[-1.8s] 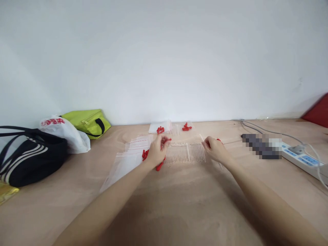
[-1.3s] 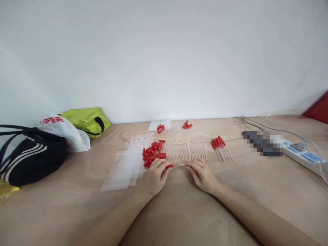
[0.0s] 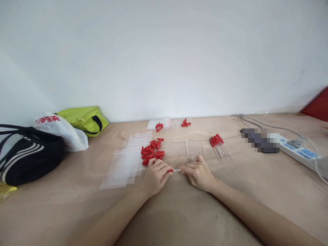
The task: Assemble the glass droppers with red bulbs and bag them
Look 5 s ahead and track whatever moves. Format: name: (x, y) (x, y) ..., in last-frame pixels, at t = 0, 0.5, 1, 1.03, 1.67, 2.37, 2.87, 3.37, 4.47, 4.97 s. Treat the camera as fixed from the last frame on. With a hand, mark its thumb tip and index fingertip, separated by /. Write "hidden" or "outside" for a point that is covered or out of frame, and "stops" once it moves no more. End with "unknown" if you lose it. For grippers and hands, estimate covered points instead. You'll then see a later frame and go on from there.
red rubber bulb: (170, 171) (170, 172) (202, 137) (205, 137) (208, 141) hidden hidden (209, 141) stops
glass dropper tube: (178, 171) (177, 171) (207, 143) (209, 144) (210, 146) hidden hidden (213, 153) stops
red rubber bulb: hidden hidden hidden hidden hidden (163, 134) (159, 130) (170, 168) stops
glass dropper tube: hidden hidden hidden hidden (204, 149) (204, 149) (204, 144) (183, 161) (178, 169) (178, 168)
left hand: (172, 171)/(172, 173) (173, 172)/(174, 173) (170, 171)/(173, 166) (170, 172)/(174, 168) (167, 169)/(168, 168) (160, 139)/(164, 137) (161, 133)/(164, 131) (172, 172)/(169, 170) (173, 170)/(176, 170) (174, 170)/(175, 172)
right hand: (184, 170)/(178, 171) (182, 171)/(178, 172) (207, 146)/(206, 143) (209, 145)/(209, 142) (210, 148)/(209, 148) (204, 148)/(204, 147) (206, 144)/(204, 143) (188, 162)/(184, 162) (184, 170)/(179, 169) (183, 168)/(181, 170)

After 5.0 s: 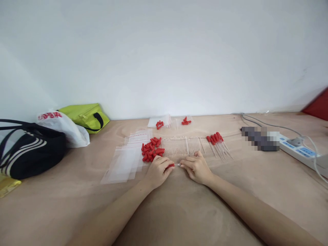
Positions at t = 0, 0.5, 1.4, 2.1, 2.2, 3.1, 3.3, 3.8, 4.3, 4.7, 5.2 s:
red rubber bulb: (171, 165) (171, 167) (212, 133) (211, 137) hidden hidden hidden hidden hidden hidden hidden
glass dropper tube: (178, 165) (177, 167) (215, 142) (213, 144) hidden hidden hidden hidden hidden hidden hidden
red rubber bulb: hidden hidden hidden hidden hidden (156, 136) (164, 148) (169, 162) (169, 162) (170, 166) (170, 168)
glass dropper tube: hidden hidden hidden hidden hidden (201, 142) (191, 144) (178, 161) (177, 162) (177, 165) (177, 167)
left hand: (174, 167)/(175, 168) (175, 168)/(175, 170) (172, 168)/(174, 165) (171, 165)/(169, 167) (165, 158)/(166, 160) (160, 136)/(159, 137) (164, 147)/(165, 146) (170, 164)/(173, 163) (172, 164)/(174, 163) (172, 167)/(176, 169) (173, 170)/(175, 171)
right hand: (183, 165)/(180, 167) (180, 167)/(179, 170) (215, 143)/(215, 146) (209, 143)/(210, 143) (206, 144)/(206, 142) (203, 143)/(200, 141) (195, 149)/(191, 147) (185, 163)/(180, 162) (184, 165)/(179, 163) (184, 165)/(178, 165) (182, 167)/(179, 169)

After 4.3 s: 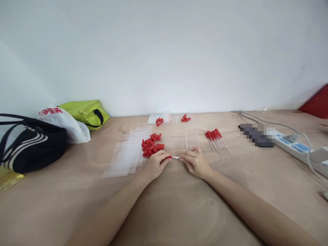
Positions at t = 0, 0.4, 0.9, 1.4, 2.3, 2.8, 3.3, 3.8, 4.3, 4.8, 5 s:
red rubber bulb: (169, 157) (169, 161) (169, 162) (171, 164) (212, 130) (208, 134) hidden hidden hidden hidden hidden
glass dropper tube: (176, 157) (177, 160) (176, 162) (176, 163) (216, 138) (210, 140) hidden hidden hidden hidden hidden
red rubber bulb: hidden hidden hidden hidden hidden hidden hidden (158, 137) (168, 159) (167, 156) (167, 156)
glass dropper tube: hidden hidden hidden hidden hidden hidden hidden (198, 141) (192, 140) (177, 154) (175, 156)
left hand: (171, 159)/(173, 158) (172, 161)/(175, 164) (172, 164)/(174, 165) (173, 165)/(175, 165) (170, 163)/(172, 163) (171, 164)/(172, 166) (163, 153)/(163, 153) (161, 147)/(161, 147) (168, 160)/(169, 158) (168, 158)/(171, 155) (168, 158)/(171, 154)
right hand: (183, 159)/(178, 158) (183, 160)/(177, 160) (181, 162)/(178, 163) (178, 163)/(176, 165) (214, 138)/(215, 136) (208, 141)/(207, 140) (200, 141)/(202, 144) (200, 142)/(200, 143) (193, 143)/(193, 145) (187, 158)/(179, 155) (185, 159)/(178, 157)

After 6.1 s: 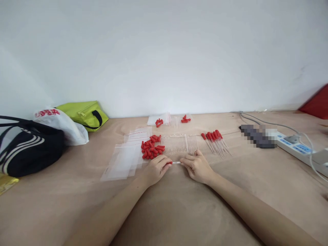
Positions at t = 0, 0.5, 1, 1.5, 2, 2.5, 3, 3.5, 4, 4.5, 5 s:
red rubber bulb: (169, 163) (171, 166) (170, 164) (170, 165) (211, 135) (209, 135) hidden hidden hidden hidden hidden
glass dropper tube: (176, 163) (177, 165) (176, 163) (176, 164) (214, 141) hidden hidden hidden hidden hidden hidden
red rubber bulb: hidden hidden hidden hidden hidden hidden (157, 133) (158, 128) (167, 159) (168, 159) (169, 161)
glass dropper tube: hidden hidden hidden hidden hidden hidden (197, 142) (196, 140) (184, 152) (178, 157) (177, 160)
left hand: (170, 164)/(173, 165) (172, 166)/(173, 167) (173, 166)/(172, 166) (172, 165)/(172, 164) (170, 166)/(172, 164) (166, 162)/(165, 164) (162, 134)/(158, 135) (164, 130)/(161, 131) (172, 161)/(170, 161) (171, 162)/(171, 161) (171, 163)/(174, 164)
right hand: (184, 163)/(180, 165) (183, 165)/(179, 167) (182, 164)/(178, 165) (182, 165)/(179, 165) (211, 140)/(211, 140) (209, 142)/(208, 143) (198, 139)/(200, 141) (197, 138)/(198, 141) (188, 156)/(183, 153) (185, 161)/(178, 157) (185, 163)/(176, 160)

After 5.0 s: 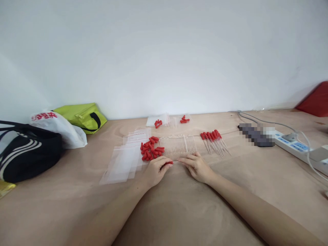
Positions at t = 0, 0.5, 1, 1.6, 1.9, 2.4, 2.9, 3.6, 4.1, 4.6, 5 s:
red rubber bulb: (169, 163) (169, 164) (168, 165) (168, 161) (171, 165) (170, 166) (169, 165) (207, 131) stops
glass dropper tube: (177, 161) (176, 165) (176, 164) (176, 161) (177, 164) (177, 166) (176, 164) (211, 137) (210, 139) stops
left hand: (171, 164)/(174, 165) (172, 166)/(174, 168) (173, 166)/(173, 167) (172, 163)/(173, 163) (173, 166)/(174, 166) (173, 167)/(173, 169) (173, 166)/(173, 168) (169, 165)/(171, 158) (169, 166)/(172, 163) stops
right hand: (185, 164)/(176, 161) (185, 165)/(176, 164) (185, 165)/(177, 164) (183, 163)/(178, 162) (183, 164)/(178, 165) (182, 165)/(181, 167) (180, 164)/(179, 166) (213, 138)/(212, 138) (211, 141)/(212, 142) (208, 140)/(212, 142) (208, 140)/(213, 144)

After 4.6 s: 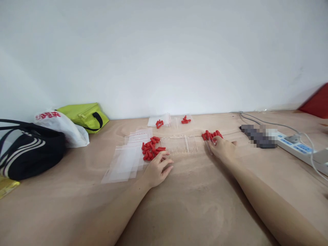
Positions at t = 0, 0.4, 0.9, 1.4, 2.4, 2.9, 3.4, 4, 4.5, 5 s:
red rubber bulb: hidden hidden hidden (161, 144) (171, 163) (171, 162) (173, 169) (172, 169) (172, 165) (213, 133)
glass dropper tube: hidden hidden hidden (193, 142) (182, 161) (179, 162) (179, 167) (179, 169) (178, 164) (218, 140)
left hand: (171, 166)/(173, 164) (171, 166)/(173, 165) (157, 149)/(157, 150) (161, 147)/(164, 148) (172, 164)/(174, 164) (172, 164)/(175, 162) (174, 168)/(175, 169) (175, 170)/(175, 171) (173, 166)/(175, 164) (167, 164)/(169, 156)
right hand: (209, 140)/(213, 142) (209, 141)/(214, 144) (198, 144)/(199, 147) (194, 141)/(196, 141) (187, 161)/(187, 163) (185, 164)/(182, 165) (185, 166)/(181, 168) (183, 168)/(179, 170) (182, 165)/(179, 165) (217, 139)/(218, 139)

